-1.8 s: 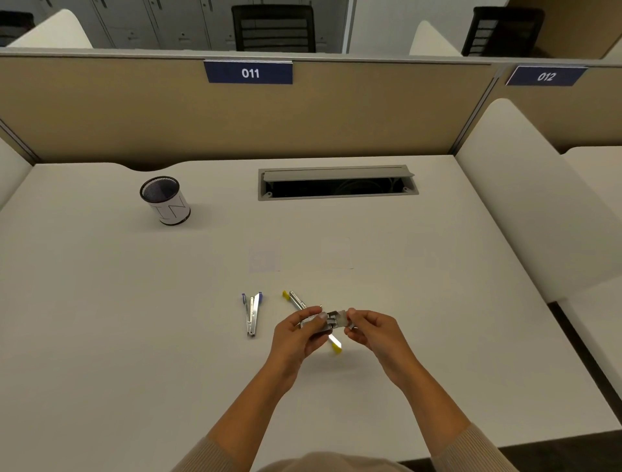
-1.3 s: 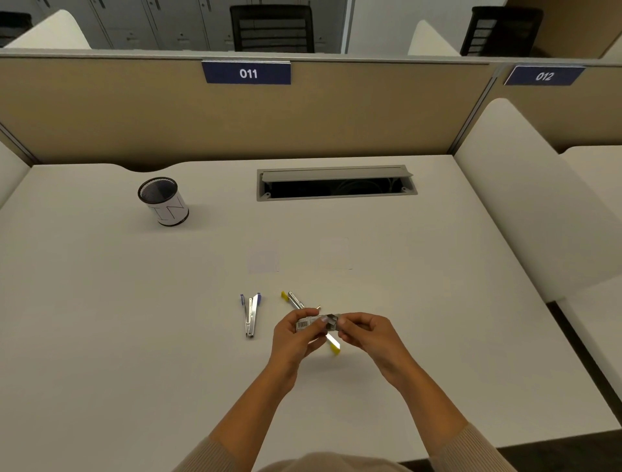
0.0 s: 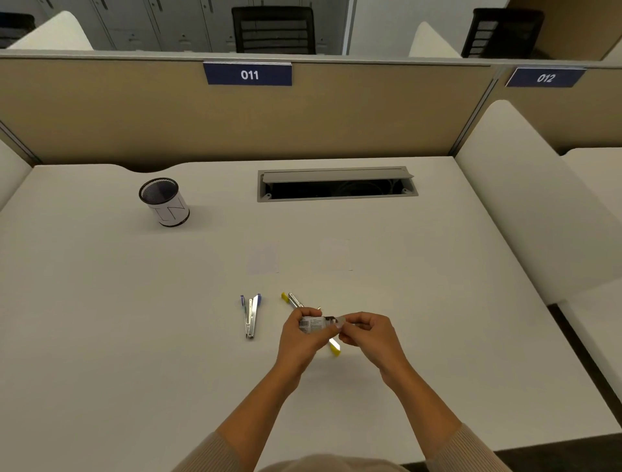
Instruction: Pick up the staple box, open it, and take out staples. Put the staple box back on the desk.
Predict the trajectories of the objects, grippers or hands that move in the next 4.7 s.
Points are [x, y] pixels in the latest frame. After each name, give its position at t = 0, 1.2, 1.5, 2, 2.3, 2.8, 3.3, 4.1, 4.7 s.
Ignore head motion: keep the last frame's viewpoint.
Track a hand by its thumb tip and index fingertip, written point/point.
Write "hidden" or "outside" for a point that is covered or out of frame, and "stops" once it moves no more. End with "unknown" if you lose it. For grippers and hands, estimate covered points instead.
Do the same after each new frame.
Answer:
small staple box: [317, 323] [321, 325] [322, 326] [324, 321] [330, 312] [380, 263] [382, 258] [385, 225] [384, 226]
left hand: [339, 322]/[321, 313] [317, 316]/[325, 314] [321, 318]/[327, 314] [323, 316]/[319, 297] [329, 308]/[315, 291] [329, 294]/[307, 275] [317, 295]/[305, 276] [309, 293]/[304, 274] [321, 308]/[300, 304]
right hand: [339, 322]/[337, 320] [337, 319]/[335, 319] [336, 323]/[335, 322] [333, 321]/[334, 317] [338, 311]/[338, 305] [388, 264]/[389, 265] [398, 256]/[396, 254] [393, 237]/[383, 230] [340, 280]/[336, 285]

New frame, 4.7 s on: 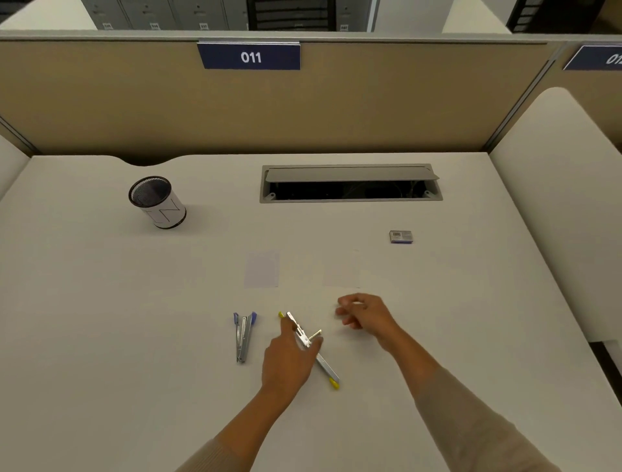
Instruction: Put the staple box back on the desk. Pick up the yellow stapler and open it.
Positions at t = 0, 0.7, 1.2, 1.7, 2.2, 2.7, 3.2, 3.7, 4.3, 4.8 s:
yellow stapler: [308, 346] [306, 337] [302, 344] [297, 360] [295, 377] [289, 388] [288, 385] [292, 381] [298, 377] [302, 378]
strip of staples: hidden hidden [332, 361] [320, 336] [301, 364] [297, 370] [299, 366] [302, 363] hidden hidden
left hand: [320, 336]/[297, 328] [299, 355]/[302, 352] [291, 357]/[303, 356] [285, 349]/[299, 368] [279, 358]/[302, 374] [274, 361]/[300, 375] [272, 358]/[301, 373] [278, 353]/[304, 371] [278, 354]/[309, 372] [283, 353]/[310, 374]
right hand: [344, 302]/[340, 305] [335, 348]/[333, 347] [331, 346]/[329, 358] [319, 341]/[323, 337] [309, 360]/[301, 355] [303, 360]/[294, 360] [307, 358]/[301, 358] [307, 355]/[301, 353] [333, 360]/[314, 353] [355, 366]/[327, 348]

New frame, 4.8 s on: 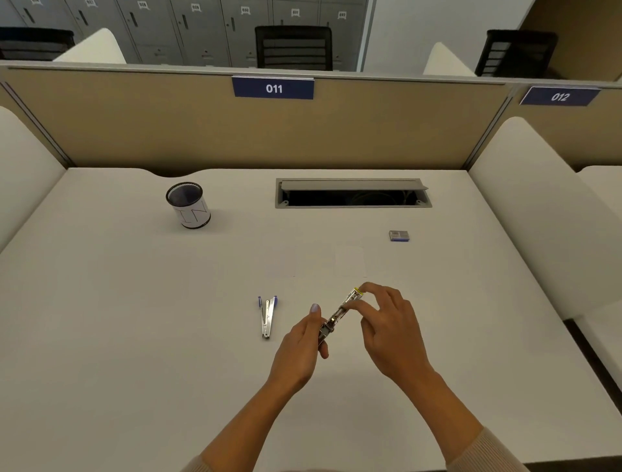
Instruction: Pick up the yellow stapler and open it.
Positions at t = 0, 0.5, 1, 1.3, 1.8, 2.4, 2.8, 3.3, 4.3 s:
left hand: [316, 305]/[336, 328] [319, 306]/[337, 329] [319, 309]/[341, 320] [319, 310]/[339, 328] [321, 313]/[340, 329] [330, 325]/[335, 331] stops
right hand: [372, 321]/[349, 305] [364, 300]/[378, 280] [329, 322]/[343, 299] [337, 314]/[337, 309] [344, 310]/[340, 313] [346, 306]/[339, 309] [345, 303]/[335, 302] [344, 307]/[339, 312] [360, 302]/[348, 296]

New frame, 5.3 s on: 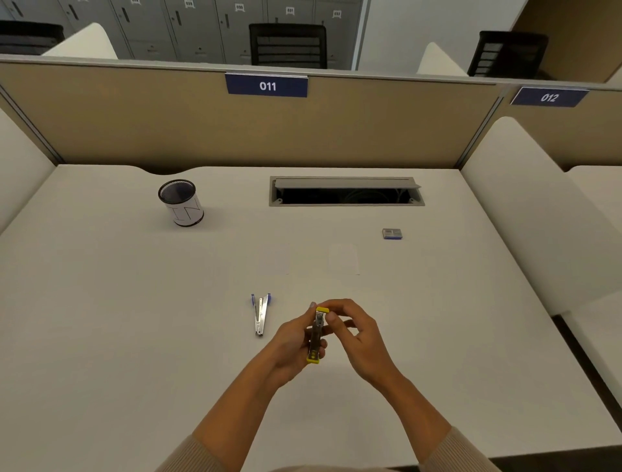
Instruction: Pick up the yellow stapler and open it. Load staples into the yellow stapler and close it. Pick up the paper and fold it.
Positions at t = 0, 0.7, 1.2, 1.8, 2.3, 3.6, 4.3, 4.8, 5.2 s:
yellow stapler: [317, 335] [327, 346] [363, 320] [363, 298] [365, 295] [372, 298] [371, 318] stops
small white paper: [343, 259] [343, 259] [343, 259] [343, 259] [346, 256] [332, 270] [340, 275] [331, 276] [333, 285]
left hand: [315, 303]/[332, 319] [335, 326]/[342, 329] [335, 319]/[329, 330] [333, 287]/[329, 281] [337, 273]/[337, 255] [335, 289]/[311, 258] [341, 275]/[332, 263] [331, 278]/[324, 264] [308, 251]/[324, 275]
right hand: [329, 310]/[318, 305] [317, 371]/[322, 322] [358, 309]/[356, 309] [358, 298]/[360, 299] [354, 301]/[361, 297] [363, 298]/[377, 284] [351, 280]/[356, 264] [341, 278]/[345, 261] [349, 280]/[342, 273]

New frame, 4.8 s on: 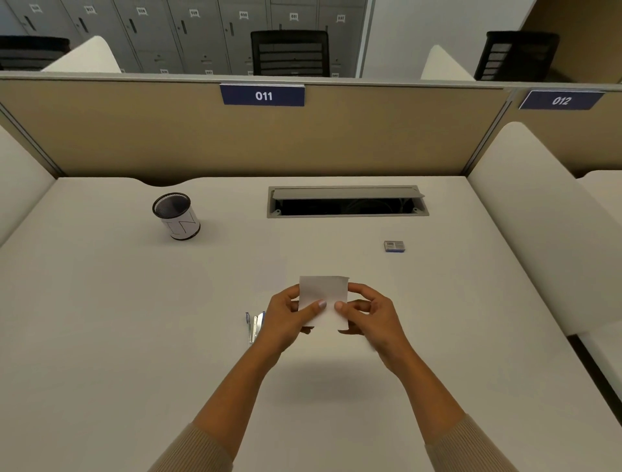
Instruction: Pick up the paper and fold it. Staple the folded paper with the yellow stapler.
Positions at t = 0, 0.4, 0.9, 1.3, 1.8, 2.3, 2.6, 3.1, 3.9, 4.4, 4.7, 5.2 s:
yellow stapler: [370, 340] [370, 340] [370, 340] [370, 340] [370, 340] hidden hidden hidden [365, 323] [379, 317] [368, 318] [353, 327]
small white paper: [324, 301] [326, 311] [324, 310] [324, 310] [322, 310] [323, 312] [325, 314] [327, 327] [302, 326] [316, 311] [312, 300] [313, 292]
left hand: [324, 301]/[318, 285] [300, 273]/[317, 297] [316, 300]/[314, 292] [316, 299]/[314, 291] [316, 302]/[313, 290] [319, 303]/[316, 291] [320, 303]/[319, 291] [315, 306]/[320, 321] [287, 309]/[294, 317] [294, 299]/[301, 301] [288, 289]/[295, 290] [288, 284]/[292, 281]
right hand: [335, 301]/[339, 284] [344, 303]/[336, 297] [355, 293]/[346, 280] [337, 308]/[340, 290] [335, 309]/[338, 293] [330, 296]/[328, 295] [330, 297]/[330, 300] [336, 307]/[331, 311] [356, 320]/[370, 317] [360, 316]/[361, 317] [354, 320]/[352, 313] [370, 316]/[329, 320]

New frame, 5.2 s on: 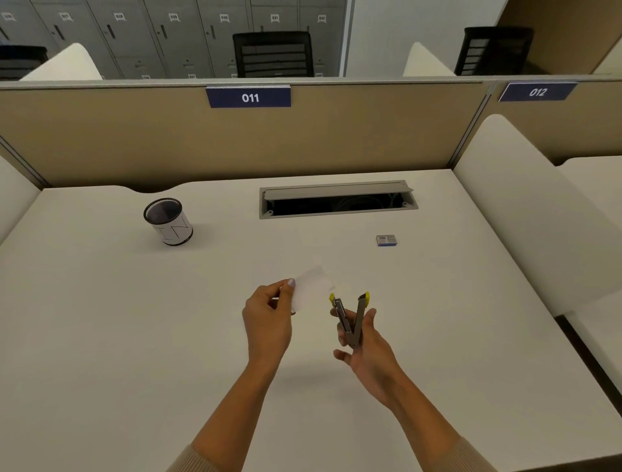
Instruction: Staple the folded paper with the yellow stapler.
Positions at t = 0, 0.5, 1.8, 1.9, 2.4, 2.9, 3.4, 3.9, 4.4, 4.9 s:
yellow stapler: [351, 319] [340, 322] [336, 342] [337, 342] [334, 337] [350, 331] [352, 341] [353, 344] [350, 340] [346, 337]
small white paper: [310, 287] [301, 293] [321, 323] [323, 320] [324, 311] [315, 315] [326, 303] [332, 313] stops
left hand: [285, 281]/[289, 279] [278, 282]/[277, 271] [315, 310]/[317, 318] [317, 309]/[319, 317] [319, 308]/[324, 313] [310, 304]/[319, 301] [308, 301]/[294, 276] [318, 308]/[308, 278] [322, 309]/[308, 272] [320, 309]/[307, 273]
right hand: [366, 308]/[327, 314] [352, 313]/[328, 317] [345, 338]/[327, 326] [341, 337]/[326, 327] [335, 337]/[329, 331] [353, 331]/[345, 309] [357, 325]/[332, 328] [352, 317]/[330, 329] [338, 319]/[329, 317] [334, 315]/[325, 318]

